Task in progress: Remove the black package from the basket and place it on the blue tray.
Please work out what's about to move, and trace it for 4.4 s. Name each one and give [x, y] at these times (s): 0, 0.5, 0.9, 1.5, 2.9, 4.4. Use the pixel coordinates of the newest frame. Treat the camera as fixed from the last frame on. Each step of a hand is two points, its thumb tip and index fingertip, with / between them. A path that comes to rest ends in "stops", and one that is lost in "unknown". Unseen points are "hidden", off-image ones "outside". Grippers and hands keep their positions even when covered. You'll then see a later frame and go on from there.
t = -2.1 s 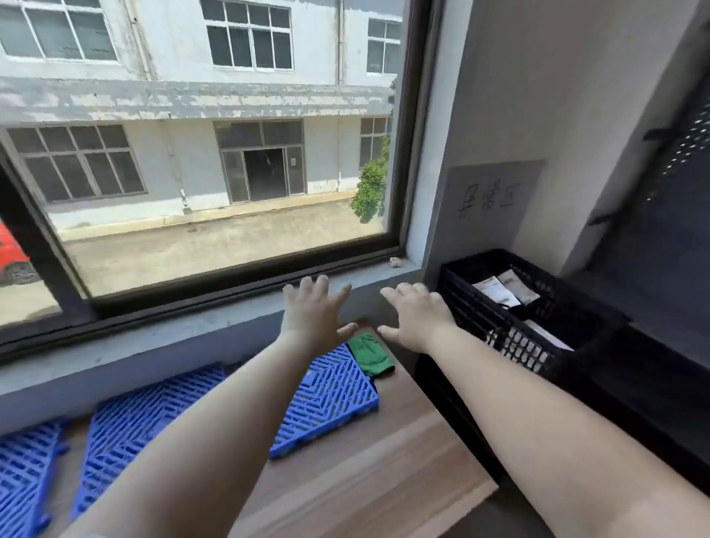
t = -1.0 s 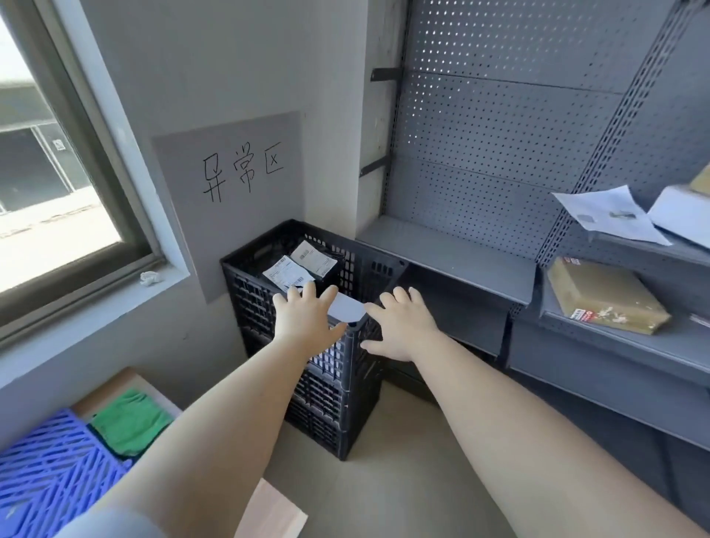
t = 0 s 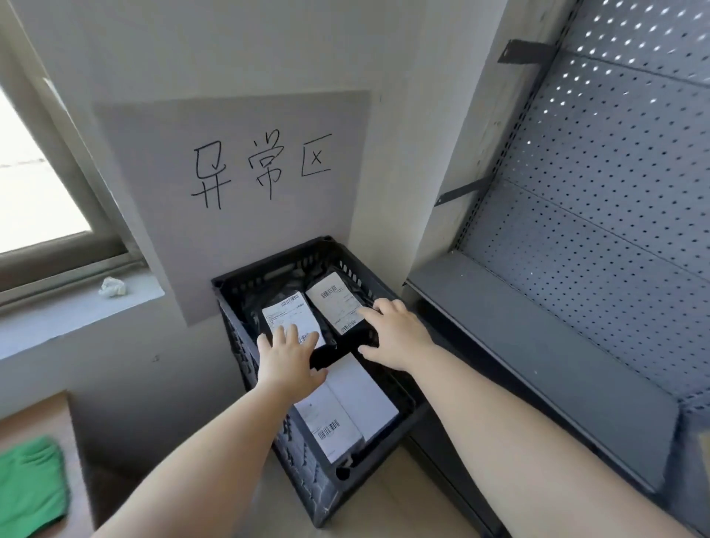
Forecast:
black package with torn white label: [291, 316] [291, 316] [293, 320] [292, 326] [223, 333] hidden
left hand: [328, 363]/[312, 330] [316, 327]/[300, 303] [271, 302]/[269, 300] [239, 306]/[252, 323] [217, 358]/[180, 353] unknown
right hand: [360, 344]/[361, 307] [329, 313]/[321, 286] [310, 287]/[307, 293] [319, 271]/[300, 304] [247, 300]/[238, 307] unknown

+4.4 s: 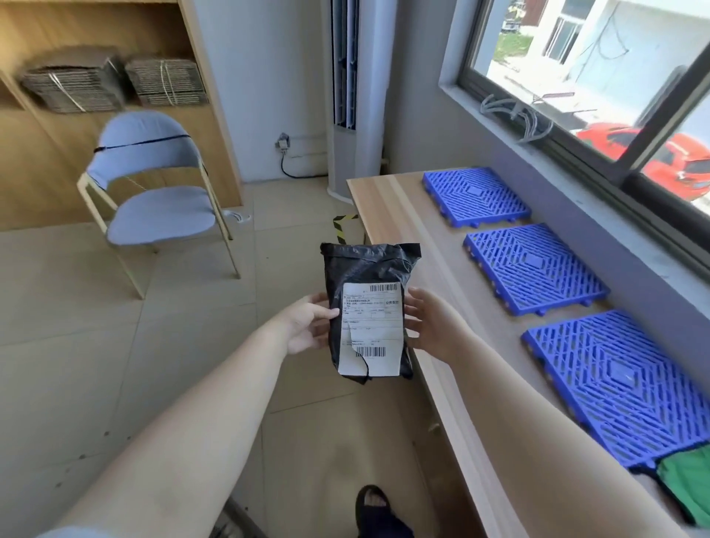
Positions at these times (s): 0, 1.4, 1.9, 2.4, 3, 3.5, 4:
black package with torn white label: [371, 313] [392, 148] [447, 139] [468, 159] [469, 168] stops
left hand: [339, 318]/[340, 297] [378, 143]/[382, 140] [434, 134]/[437, 134] [463, 149]/[462, 152] [472, 144]/[468, 167] [468, 147]/[476, 150] [459, 166]/[485, 163]
right hand: [404, 294]/[394, 303] [410, 143]/[407, 144] [467, 137]/[463, 133] [497, 159]/[484, 165] [496, 173]/[484, 181] [471, 161]/[488, 165] [455, 176]/[485, 174]

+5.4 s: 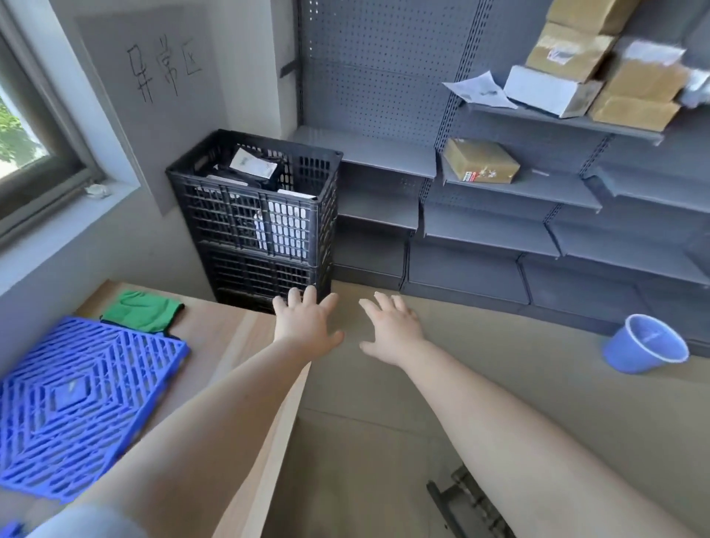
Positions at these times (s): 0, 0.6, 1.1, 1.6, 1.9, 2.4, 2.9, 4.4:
thick black package with white label: [225, 180] [225, 180] [225, 180] [225, 180] [225, 180] [229, 181] [229, 184] [310, 267]
left hand: [344, 327]/[331, 292] [353, 229]/[339, 206] [316, 173]/[297, 160] [273, 156]/[255, 148] [256, 162]/[234, 157] [223, 174]/[212, 184] [208, 180]/[220, 194] [346, 297]/[321, 275]
right hand: [361, 342]/[364, 299] [362, 232]/[364, 212] [329, 172]/[321, 155] [281, 149]/[266, 135] [262, 163]/[243, 152] [232, 166]/[231, 172] [225, 146]/[228, 173] [244, 205]/[269, 249]

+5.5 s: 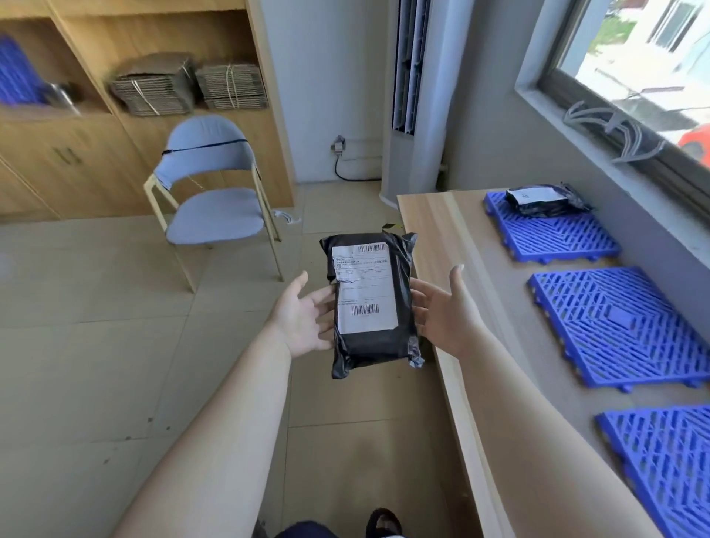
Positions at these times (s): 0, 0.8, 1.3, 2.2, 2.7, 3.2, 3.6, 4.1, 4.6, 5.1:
thick black package with white label: [371, 301] [422, 191] [498, 200] [567, 218] [567, 218] [567, 218] [567, 218] [567, 218] hidden hidden
left hand: [313, 274]/[348, 288] [391, 149]/[410, 173] [482, 155]/[492, 180] [579, 176]/[572, 200] [546, 200]/[567, 192] [545, 202]/[562, 195] [554, 199]/[568, 200] [558, 248]/[598, 245] [501, 437]/[575, 471] outside
right hand: [454, 265]/[398, 284] [483, 165]/[443, 176] [568, 190]/[530, 192] [620, 222]/[593, 235] [543, 209]/[576, 206] [540, 206]/[571, 204] [555, 208]/[584, 209] [548, 261]/[595, 268] [500, 429]/[547, 515] outside

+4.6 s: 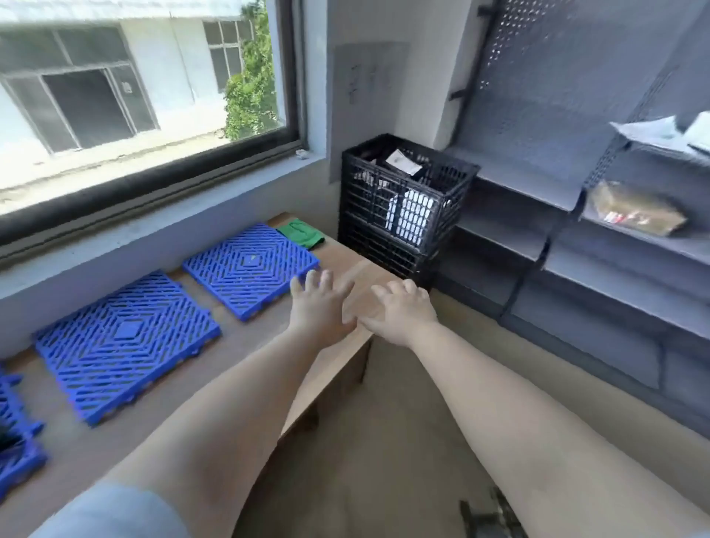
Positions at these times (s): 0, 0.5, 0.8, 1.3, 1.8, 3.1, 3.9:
left hand: [356, 315]/[348, 277] [465, 314]/[459, 286] [462, 265]/[456, 246] [468, 191]/[461, 176] [439, 165]/[426, 153] [390, 161]/[393, 167] [379, 154]/[386, 152]
right hand: [357, 314]/[374, 284] [467, 320]/[483, 305] [474, 271]/[488, 260] [481, 192]/[488, 179] [448, 161]/[444, 150] [407, 139]/[404, 149] [402, 133]/[393, 147]

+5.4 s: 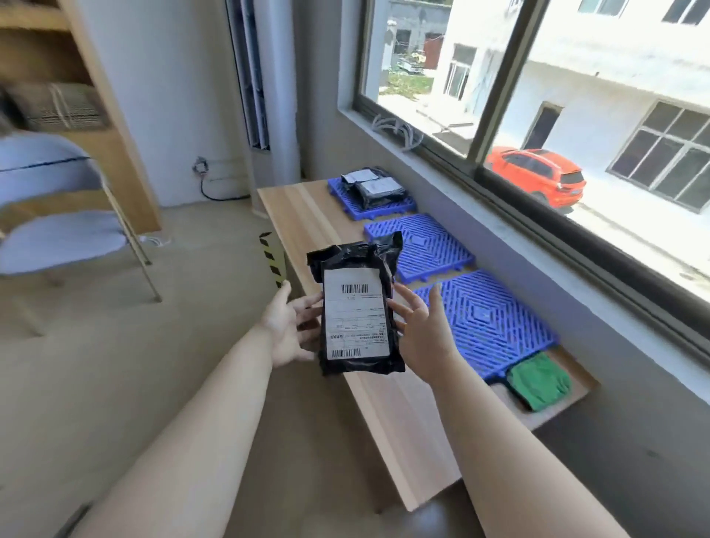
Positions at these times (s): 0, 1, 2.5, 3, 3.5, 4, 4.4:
crinkled black package with white label: [357, 308] [251, 149] [358, 151] [366, 169] [370, 167] [370, 167] hidden
left hand: [289, 282]/[329, 297] [209, 135]/[233, 149] [351, 129]/[354, 144] [367, 144]/[366, 161] [358, 151]/[373, 149] [341, 180]/[368, 168] [250, 242]/[287, 236]
right hand: [432, 283]/[390, 286] [291, 125]/[270, 134] [379, 139]/[368, 150] [385, 159]/[373, 169] [356, 162]/[380, 157] [335, 189]/[368, 177] [245, 256]/[272, 262]

